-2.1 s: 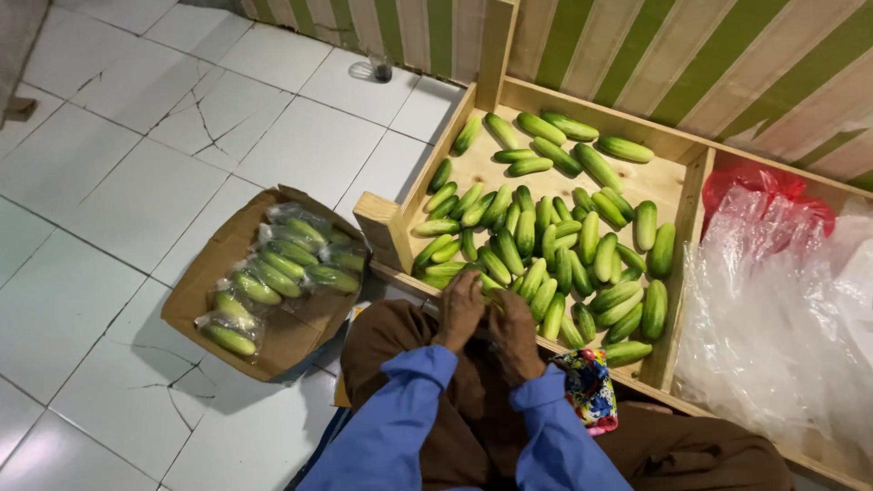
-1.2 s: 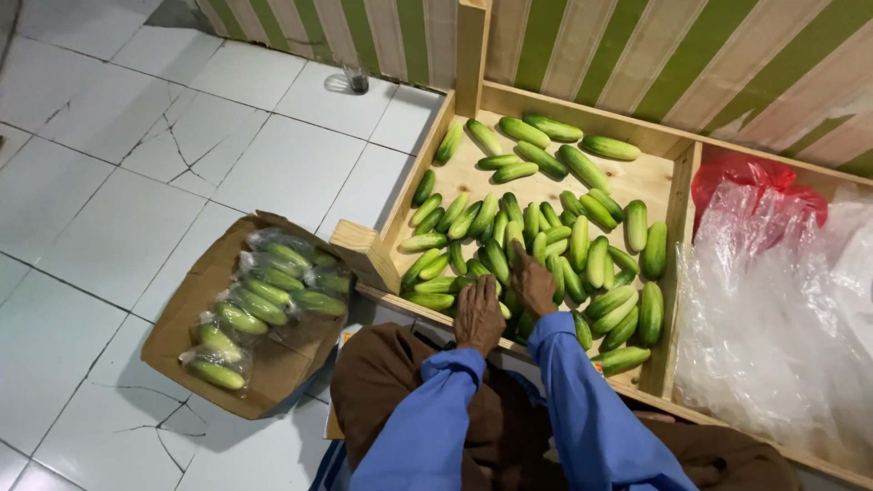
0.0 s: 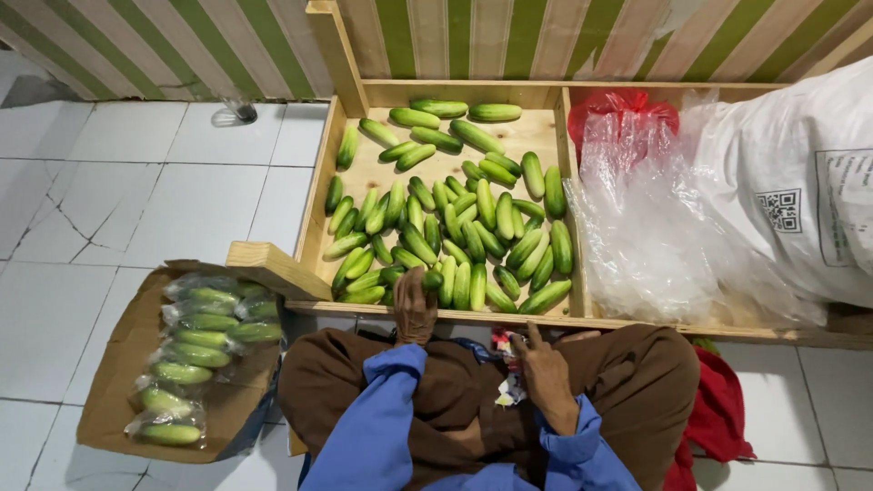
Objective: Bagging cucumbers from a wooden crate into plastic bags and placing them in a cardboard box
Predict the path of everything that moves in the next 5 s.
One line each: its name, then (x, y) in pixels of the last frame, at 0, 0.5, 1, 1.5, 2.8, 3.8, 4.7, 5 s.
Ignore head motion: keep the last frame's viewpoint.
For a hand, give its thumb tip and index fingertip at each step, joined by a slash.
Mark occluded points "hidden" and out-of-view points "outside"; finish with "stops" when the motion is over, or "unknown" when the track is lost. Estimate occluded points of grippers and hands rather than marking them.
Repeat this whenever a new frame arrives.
green cucumber: (428, 281) (413, 299) (461, 341) (470, 341) (476, 320) (462, 309) (581, 274) (597, 268)
colorful floral cloth: (509, 366) (501, 348) (476, 306) (483, 303) (482, 345) (491, 369) (515, 361) (515, 361)
left hand: (433, 286)/(421, 268) (408, 292)/(395, 275) (438, 323)/(470, 302) (456, 315)/(464, 294) (464, 320)/(463, 299) (453, 287)/(458, 288) (585, 248)/(585, 256) (601, 244)/(604, 253)
right hand: (529, 358)/(513, 332) (517, 356)/(516, 346) (499, 350)/(496, 335) (491, 334)/(488, 311) (490, 313)/(487, 349) (495, 354)/(493, 339) (669, 226)/(669, 222) (685, 217)/(693, 216)

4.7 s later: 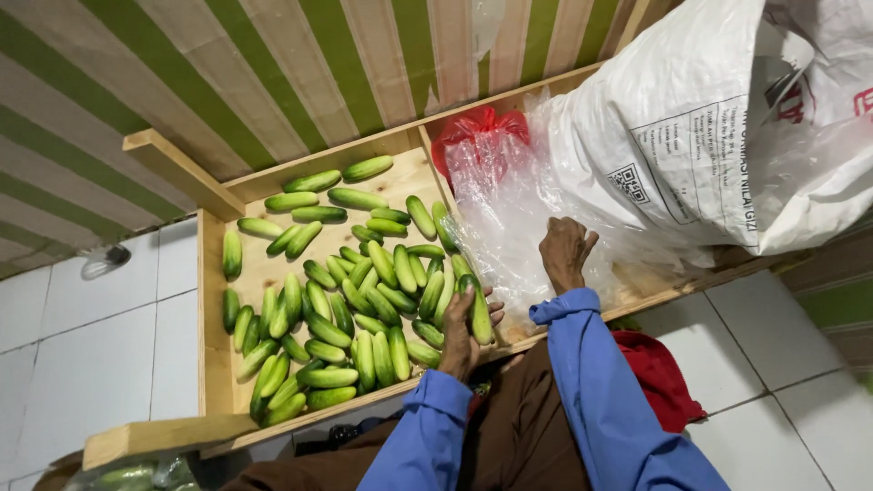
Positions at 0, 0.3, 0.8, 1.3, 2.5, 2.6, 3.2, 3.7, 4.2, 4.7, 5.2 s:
green cucumber: (476, 310) (491, 296) (439, 300) (359, 353) (384, 336) (387, 337) (388, 352) (393, 368) (403, 362) (409, 365) (371, 390)
small clear plastic bag: hidden (511, 240) (438, 257) (353, 331) (351, 370) (349, 374) (329, 367) (349, 362) (344, 363) (334, 360) (335, 360)
left hand: (469, 285)/(475, 290) (485, 273)/(493, 279) (421, 283)/(439, 275) (341, 337)/(349, 324) (360, 365)/(354, 361) (354, 382)/(338, 365) (341, 389)/(339, 389) (360, 397)/(350, 402) (349, 392)/(346, 384) (343, 376)/(343, 369) (349, 375)/(353, 368)
right hand: (549, 226)/(548, 222) (554, 218)/(559, 215) (481, 292)/(467, 292) (401, 386)/(394, 356) (356, 372)/(370, 349) (353, 376)/(369, 353) (360, 380)/(373, 356) (375, 387)/(379, 372) (378, 386)/(385, 367) (401, 371)/(395, 350) (356, 403)/(369, 373)

